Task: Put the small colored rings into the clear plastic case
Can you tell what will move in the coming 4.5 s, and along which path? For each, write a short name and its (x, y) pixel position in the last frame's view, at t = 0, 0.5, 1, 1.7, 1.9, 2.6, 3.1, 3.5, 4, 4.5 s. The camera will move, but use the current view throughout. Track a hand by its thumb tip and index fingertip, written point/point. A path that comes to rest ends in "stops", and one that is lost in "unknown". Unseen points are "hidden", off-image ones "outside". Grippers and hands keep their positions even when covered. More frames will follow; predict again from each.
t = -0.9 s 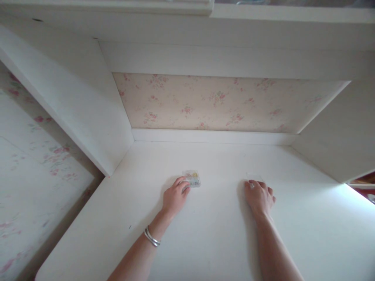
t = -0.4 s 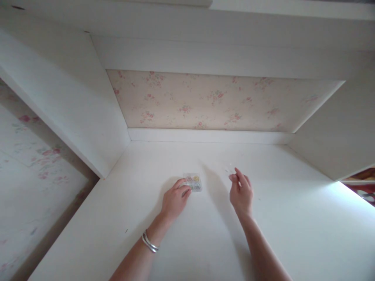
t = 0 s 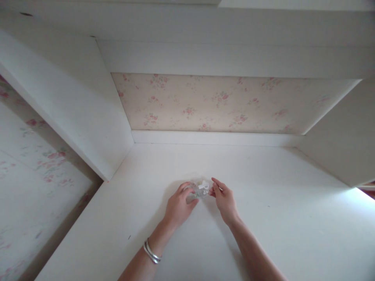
clear plastic case with colored rings: (197, 191) (197, 192) (195, 193) (195, 194) (194, 194) (197, 196) (198, 197) (197, 194) (230, 180) (267, 178)
clear plastic lid with white marking: (203, 187) (198, 189) (196, 191) (195, 191) (195, 192) (197, 194) (198, 195) (197, 193) (230, 178) (267, 176)
left hand: (196, 200)/(196, 193) (198, 202)/(192, 180) (198, 204)/(191, 181) (196, 198)/(191, 182) (197, 199)/(192, 183) (198, 209)/(194, 184) (197, 208)/(196, 184) (195, 208)/(192, 182) (202, 211)/(196, 186) (198, 206)/(199, 196)
right hand: (213, 182)/(211, 178) (210, 185)/(205, 183) (207, 191)/(201, 185) (204, 191)/(199, 184) (203, 191)/(199, 185) (199, 203)/(197, 186) (206, 203)/(202, 185) (194, 201)/(197, 184) (226, 183)/(228, 171) (265, 179)/(270, 172)

